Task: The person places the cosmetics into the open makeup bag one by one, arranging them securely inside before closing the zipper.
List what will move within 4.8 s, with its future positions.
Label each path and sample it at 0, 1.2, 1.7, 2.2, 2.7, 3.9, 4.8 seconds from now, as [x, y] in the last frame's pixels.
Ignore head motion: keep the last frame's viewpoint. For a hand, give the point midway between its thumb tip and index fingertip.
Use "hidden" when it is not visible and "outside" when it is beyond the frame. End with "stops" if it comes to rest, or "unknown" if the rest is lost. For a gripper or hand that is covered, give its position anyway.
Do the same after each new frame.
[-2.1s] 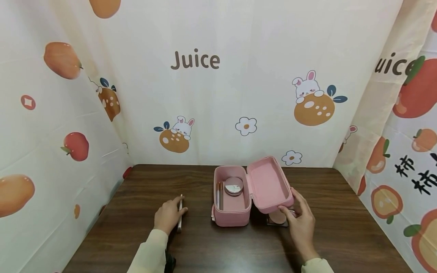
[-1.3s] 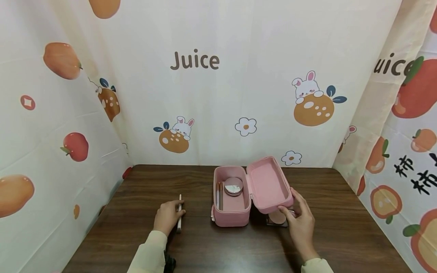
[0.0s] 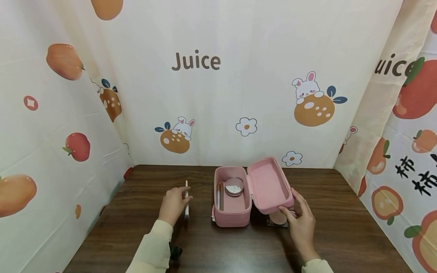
white makeup brush: [186, 199] [194, 190] [199, 189] [204, 187] [210, 185] [223, 188] [225, 191]
left hand: [190, 194] [198, 186] [204, 185] [209, 182] [216, 180] [228, 183] [228, 188]

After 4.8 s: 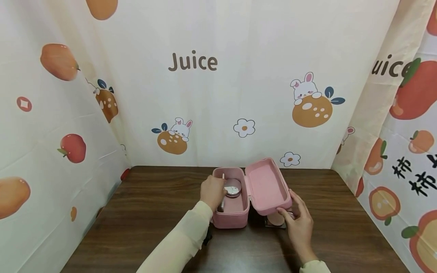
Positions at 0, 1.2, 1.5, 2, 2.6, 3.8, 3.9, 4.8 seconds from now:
white makeup brush: [223, 192] hidden hidden hidden hidden hidden [217, 201] [217, 201]
left hand: [226, 189] [221, 191] [221, 192] [221, 193] [221, 193] [222, 179] [221, 174] [215, 170]

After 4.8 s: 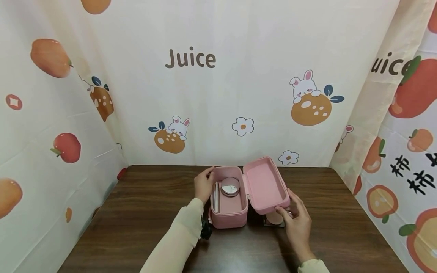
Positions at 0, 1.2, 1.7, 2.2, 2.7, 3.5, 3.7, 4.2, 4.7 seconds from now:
left hand: [214, 170] [210, 174] [208, 175] [207, 177] [205, 180] [203, 186] stops
right hand: [284, 200] [283, 195] [283, 192] [283, 189] [283, 188] [280, 183] [279, 182] [279, 180] [277, 185]

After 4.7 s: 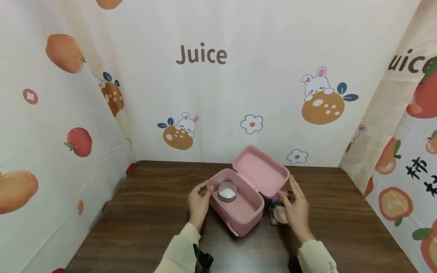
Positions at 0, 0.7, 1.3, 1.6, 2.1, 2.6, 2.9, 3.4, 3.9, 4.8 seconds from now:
left hand: [210, 185] [209, 185] [208, 189] [208, 190] [206, 194] [206, 196] [206, 195] [212, 168] [222, 167] [221, 168]
right hand: [286, 184] [279, 188] [277, 185] [276, 184] [274, 182] [272, 180] [271, 179] [271, 179] [271, 179] [261, 204]

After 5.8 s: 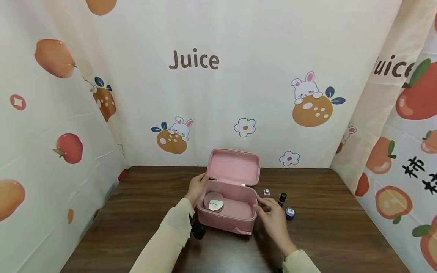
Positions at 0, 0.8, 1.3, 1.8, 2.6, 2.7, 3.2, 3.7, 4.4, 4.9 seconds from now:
left hand: [207, 174] [205, 177] [204, 178] [204, 178] [204, 178] [204, 178] [204, 178] [204, 178] [203, 179] [200, 181]

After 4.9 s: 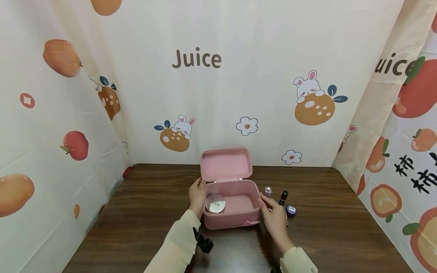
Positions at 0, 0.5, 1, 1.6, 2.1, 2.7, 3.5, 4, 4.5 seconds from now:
left hand: [202, 179] [200, 182] [198, 185] [197, 187] [197, 187] [196, 192] [195, 195] [191, 192] [183, 163]
right hand: [261, 198] [261, 196] [260, 193] [260, 191] [260, 190] [257, 185] [257, 192] [254, 199] [254, 198]

